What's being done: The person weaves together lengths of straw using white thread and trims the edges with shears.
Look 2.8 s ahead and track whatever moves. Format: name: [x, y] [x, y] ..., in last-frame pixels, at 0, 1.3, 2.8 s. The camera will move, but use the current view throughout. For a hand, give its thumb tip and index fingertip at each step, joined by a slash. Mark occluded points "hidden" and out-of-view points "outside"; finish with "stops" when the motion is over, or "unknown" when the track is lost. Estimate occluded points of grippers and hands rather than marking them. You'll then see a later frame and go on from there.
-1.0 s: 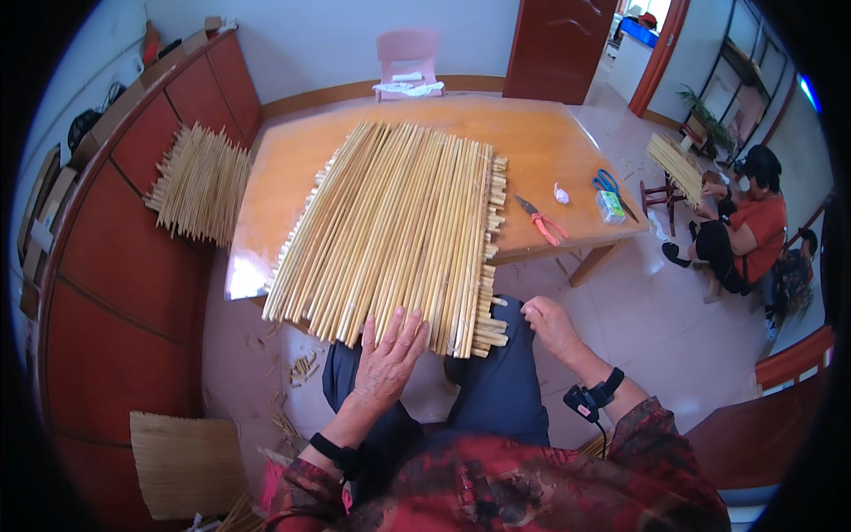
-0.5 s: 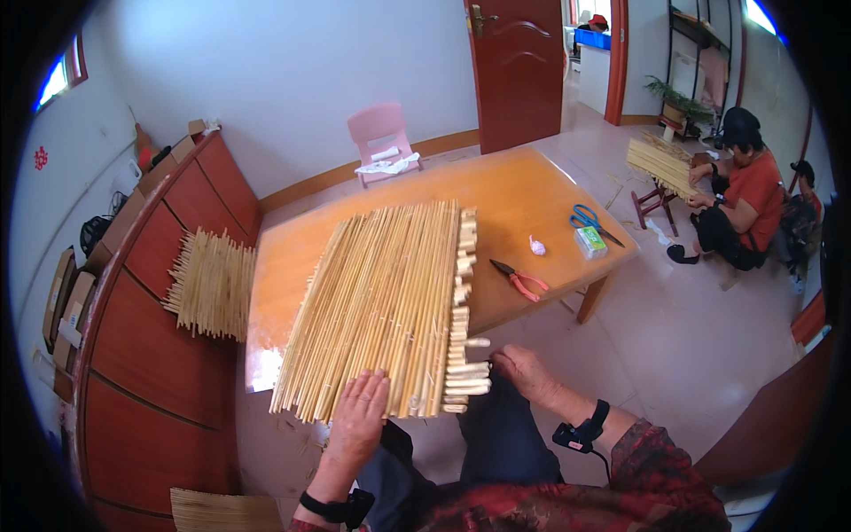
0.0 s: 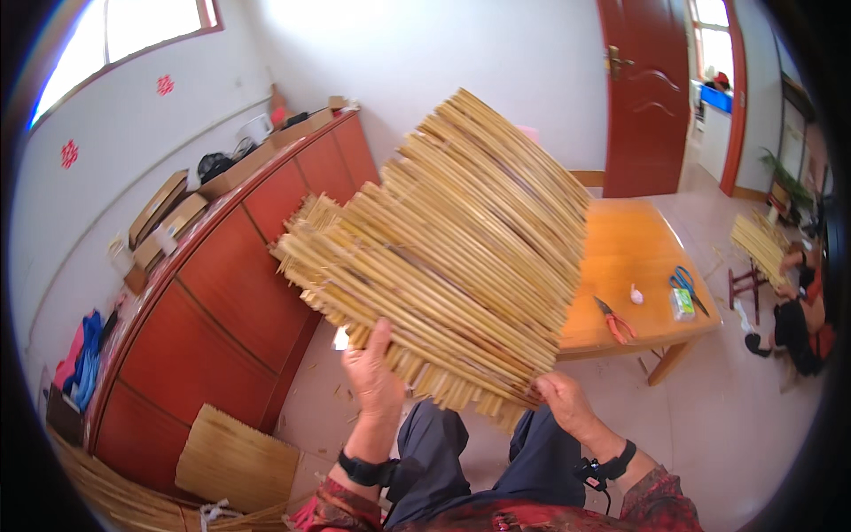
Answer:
woven straw mat: [445, 259] [505, 328] [505, 328]
red-handled shears: [613, 321] [616, 318] [447, 431]
left hand: [394, 323]/[384, 310] [456, 444]/[465, 442] [465, 443]/[475, 445]
right hand: [549, 382]/[544, 385] [620, 330]/[623, 322] [478, 436]/[474, 423]

